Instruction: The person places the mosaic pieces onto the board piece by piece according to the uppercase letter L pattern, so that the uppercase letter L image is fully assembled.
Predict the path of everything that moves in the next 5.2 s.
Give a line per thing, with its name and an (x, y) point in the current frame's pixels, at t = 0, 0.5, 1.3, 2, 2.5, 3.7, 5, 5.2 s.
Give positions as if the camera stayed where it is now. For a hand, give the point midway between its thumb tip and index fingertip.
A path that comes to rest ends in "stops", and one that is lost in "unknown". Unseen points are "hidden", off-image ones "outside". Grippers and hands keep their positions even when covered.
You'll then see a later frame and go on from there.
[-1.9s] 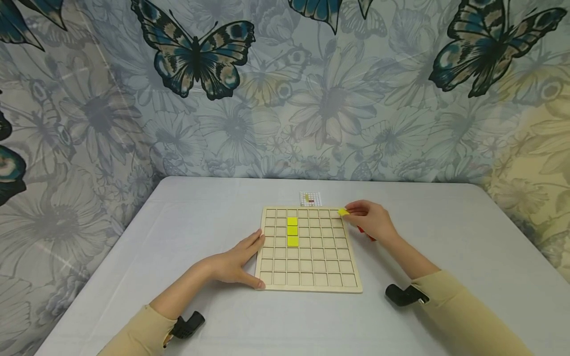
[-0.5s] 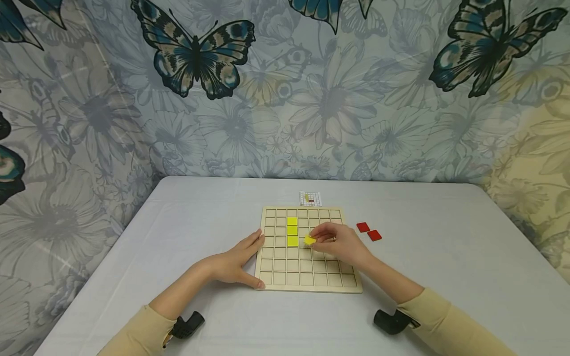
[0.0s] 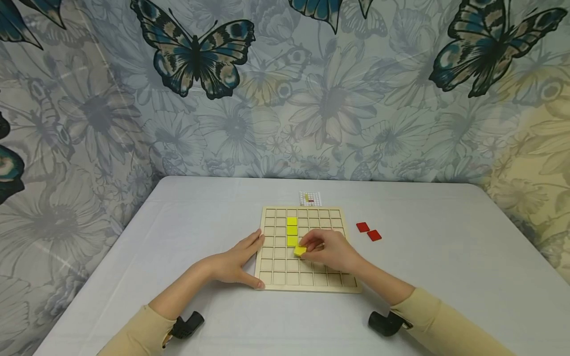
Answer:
right hand: (309, 254) (305, 257) (301, 256) (299, 257) (300, 256) (346, 227) (369, 227) (368, 227)

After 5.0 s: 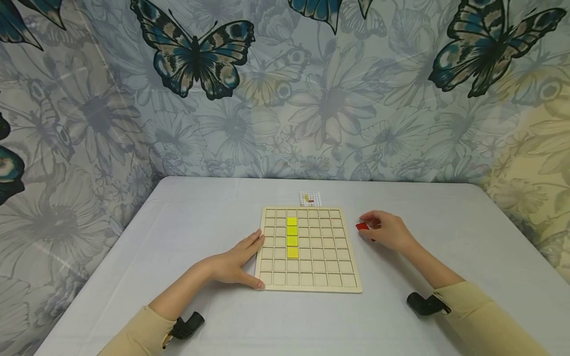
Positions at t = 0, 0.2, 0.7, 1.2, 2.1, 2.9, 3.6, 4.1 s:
red square mosaic tile: (362, 226) (361, 227) (360, 227) (360, 227) (345, 229) (321, 243) (309, 252) (307, 253)
right hand: (369, 227) (368, 227) (368, 227) (367, 226) (352, 228) (328, 245) (316, 254) (313, 255)

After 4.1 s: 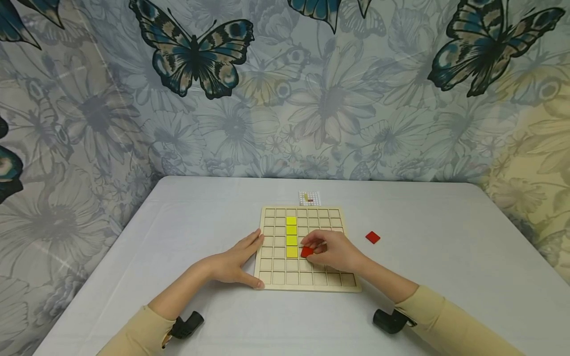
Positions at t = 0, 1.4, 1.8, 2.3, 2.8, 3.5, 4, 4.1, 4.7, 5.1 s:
right hand: (312, 254) (310, 254) (310, 253) (312, 252) (328, 238) (364, 227) (378, 232) (379, 234) stops

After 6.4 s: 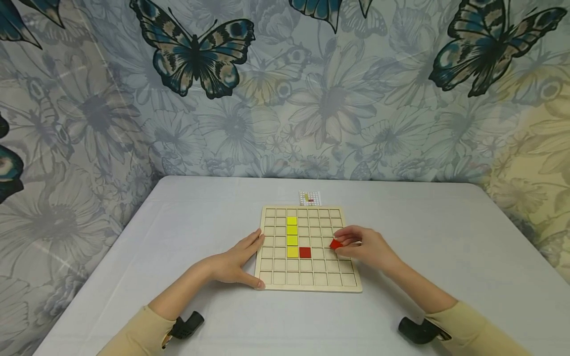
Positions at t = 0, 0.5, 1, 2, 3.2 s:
red square mosaic tile: (336, 244) (326, 250) (320, 251) (318, 252) hidden
right hand: (344, 244) (333, 250) (328, 252) (325, 254) unknown

